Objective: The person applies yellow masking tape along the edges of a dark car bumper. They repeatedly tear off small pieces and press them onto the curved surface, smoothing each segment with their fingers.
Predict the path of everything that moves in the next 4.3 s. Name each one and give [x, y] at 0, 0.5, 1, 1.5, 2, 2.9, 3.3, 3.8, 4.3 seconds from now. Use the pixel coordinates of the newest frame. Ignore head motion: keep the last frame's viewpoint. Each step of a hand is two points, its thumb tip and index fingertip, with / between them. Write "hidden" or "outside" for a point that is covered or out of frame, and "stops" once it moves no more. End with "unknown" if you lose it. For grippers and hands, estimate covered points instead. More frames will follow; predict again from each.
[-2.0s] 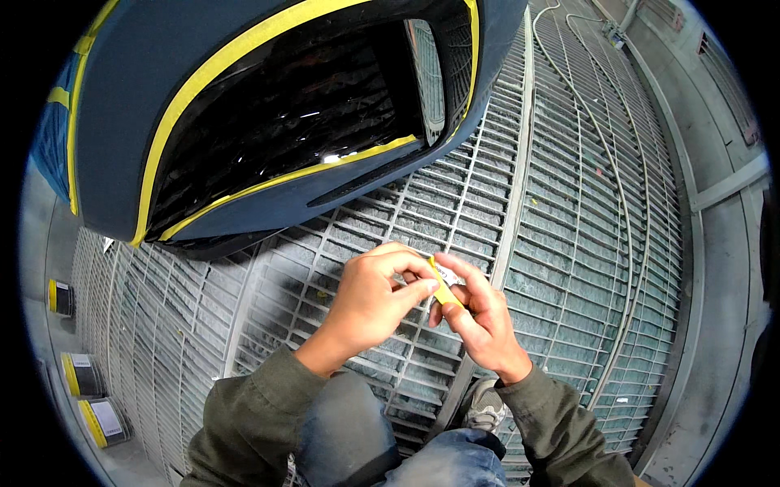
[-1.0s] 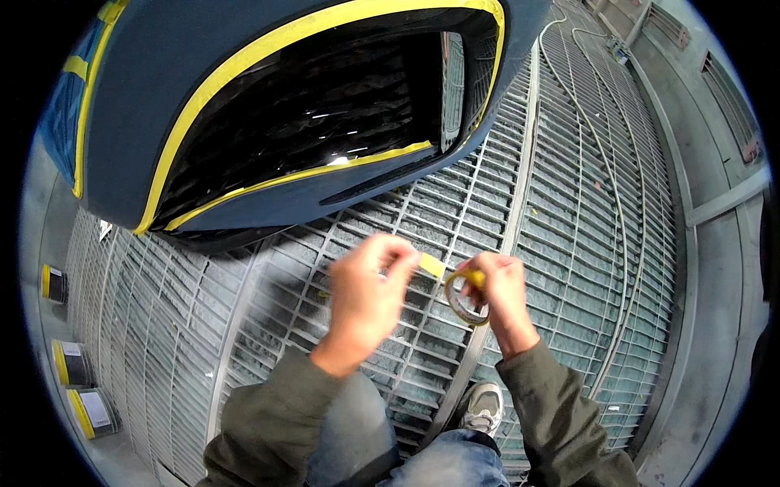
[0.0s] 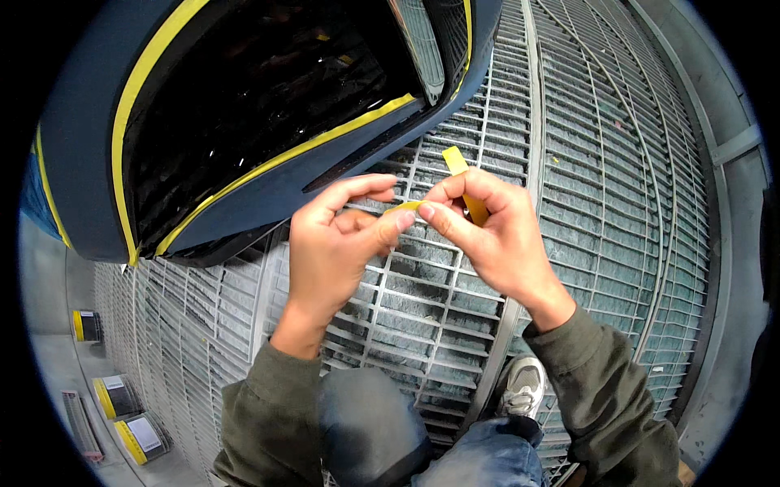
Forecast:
roll of yellow masking tape: [474, 205] [486, 161] [465, 183] [422, 187] [437, 160] [432, 165] [421, 179] [421, 175] [428, 158]
short piece of yellow masking tape: [409, 207] [420, 131] [409, 101] [410, 134] [407, 139] [400, 106] [402, 100] [408, 97] [410, 95]
left hand: [403, 216]/[382, 178] [409, 134]/[402, 133] [407, 104]/[395, 105] [400, 144]/[388, 143] [395, 134]/[380, 127] [393, 108]/[377, 111] [392, 99]/[376, 103] [398, 98]/[382, 100] [399, 97]/[383, 99]
right hand: [427, 213]/[431, 208] [445, 151]/[452, 131] [428, 169]/[430, 168] [413, 139]/[403, 137] [410, 134]/[401, 137] [409, 138]/[401, 133] [396, 154]/[393, 146] [397, 151]/[393, 143] [401, 144]/[396, 121]

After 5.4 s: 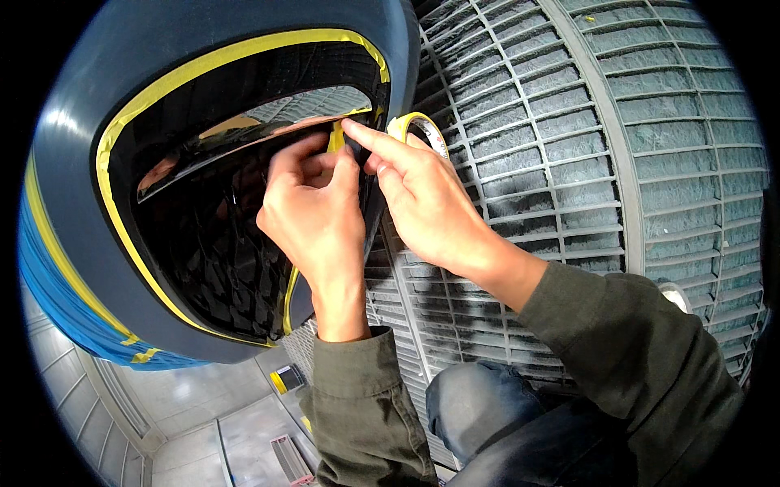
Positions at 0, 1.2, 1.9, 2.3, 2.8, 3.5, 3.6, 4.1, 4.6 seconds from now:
roll of yellow masking tape: [419, 140] [403, 181] [468, 217] [499, 228] [483, 246] [431, 220] [422, 198] [373, 196] [361, 188]
left hand: [341, 148]/[318, 147] [331, 157]/[305, 153] [348, 127]/[340, 131] [339, 168]/[330, 170] [472, 252]/[465, 225] [411, 226]/[416, 218] [402, 224]/[406, 215] [374, 229]/[376, 239] [368, 226]/[374, 241]
right hand: [384, 163]/[353, 124] [366, 212]/[343, 156] [434, 246]/[422, 228] [471, 241]/[463, 215] [486, 258]/[455, 191] [422, 232]/[431, 209] [415, 215]/[421, 194] [369, 213]/[383, 196] [359, 211]/[371, 191]

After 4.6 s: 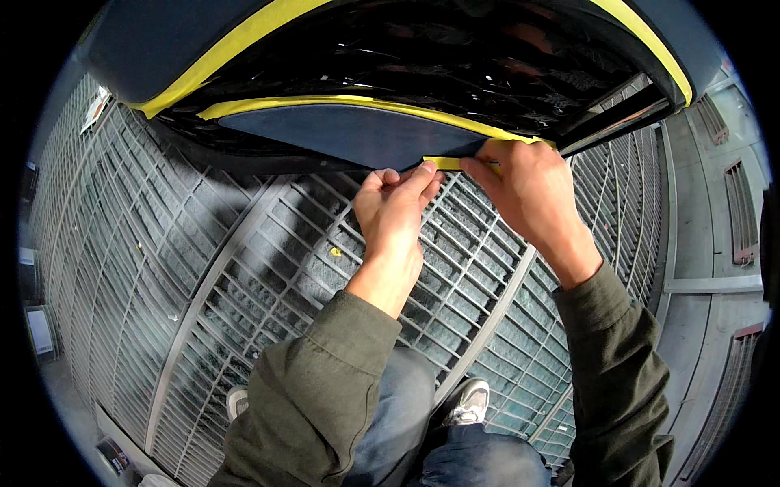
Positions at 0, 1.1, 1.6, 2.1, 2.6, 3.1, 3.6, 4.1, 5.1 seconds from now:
roll of yellow masking tape: [502, 164] [497, 163] [508, 153] [496, 186] [543, 169] [539, 166] [539, 166] [546, 169] [558, 174]
left hand: [425, 164]/[400, 173] [427, 157]/[421, 172] [413, 189]/[411, 166] [403, 204]/[423, 159] [402, 205]/[422, 155] [418, 207]/[428, 157] [433, 207]/[442, 158] [449, 210]/[462, 155] [458, 209]/[473, 158]
right hand: [470, 163]/[487, 168] [470, 161]/[488, 166] [467, 165]/[487, 172] [483, 200]/[480, 169] [532, 166]/[539, 168] [527, 163]/[537, 169] [528, 165]/[540, 173] [528, 164]/[536, 165] [542, 167]/[551, 170]

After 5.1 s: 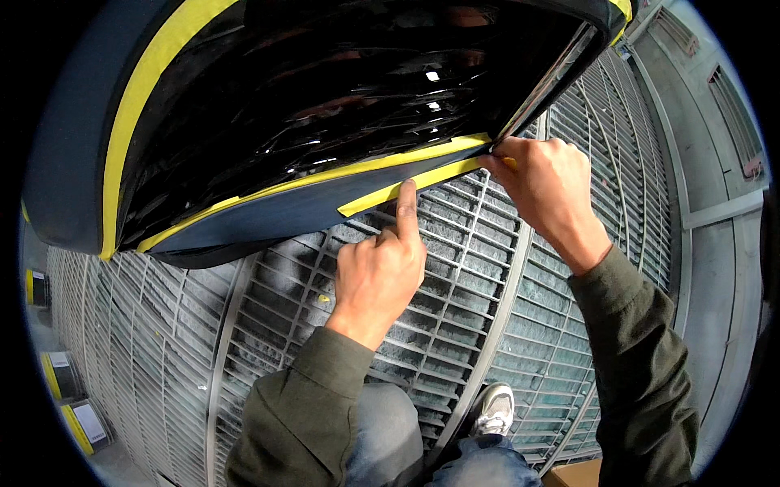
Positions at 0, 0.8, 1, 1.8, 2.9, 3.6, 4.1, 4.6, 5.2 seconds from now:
roll of yellow masking tape: [509, 162] [509, 162] [507, 163] [508, 162] [511, 157] [509, 160] hidden hidden [537, 190]
left hand: [408, 236]/[402, 181] [422, 235]/[423, 168] [410, 240]/[412, 176] [415, 237]/[419, 175] [430, 224]/[444, 162] [448, 221]/[459, 158] [445, 216]/[463, 156] [453, 214]/[466, 154] [453, 212]/[464, 152]
right hand: [487, 161]/[502, 159] [486, 160]/[501, 161] [487, 161]/[503, 163] [488, 160]/[506, 166] [493, 157]/[510, 159] [492, 160]/[512, 167] [496, 162]/[510, 166] [500, 157]/[515, 169] [551, 168]/[542, 170]

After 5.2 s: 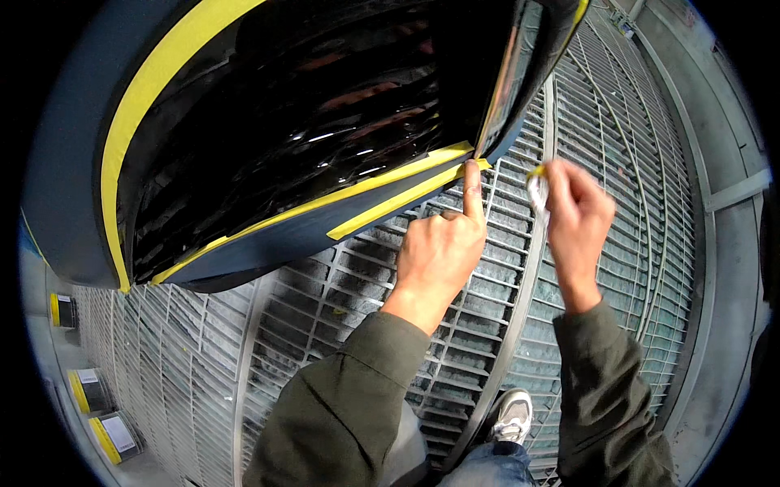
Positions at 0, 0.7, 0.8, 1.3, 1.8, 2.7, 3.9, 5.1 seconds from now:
roll of yellow masking tape: [539, 192] [502, 329] [503, 329] [506, 334] [506, 339] [506, 347] [486, 303] [479, 254]
left hand: [453, 222]/[458, 159] [453, 220]/[453, 164] [435, 228]/[437, 172] [338, 284]/[325, 224] [456, 181]/[451, 160] [473, 161]/[455, 161] [470, 297]/[466, 294] [452, 203]/[456, 204]
right hand: [551, 167]/[543, 169] [504, 316]/[497, 316] [507, 316]/[499, 317] [511, 318]/[502, 319] [512, 324]/[504, 325] [510, 333]/[501, 333] [491, 310]/[474, 286] [478, 205]/[470, 208]

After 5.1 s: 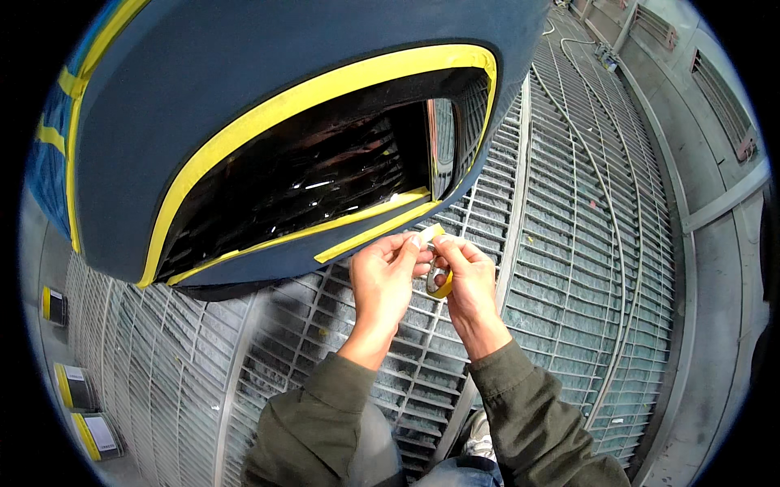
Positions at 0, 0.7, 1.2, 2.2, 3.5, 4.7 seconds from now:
roll of yellow masking tape: [440, 279] [431, 264] [440, 260] stops
left hand: [416, 237]/[421, 238] [409, 235]/[401, 232] [411, 235]/[415, 215] stops
right hand: [439, 238]/[433, 241] [423, 220]/[418, 230] [427, 214]/[425, 227] stops

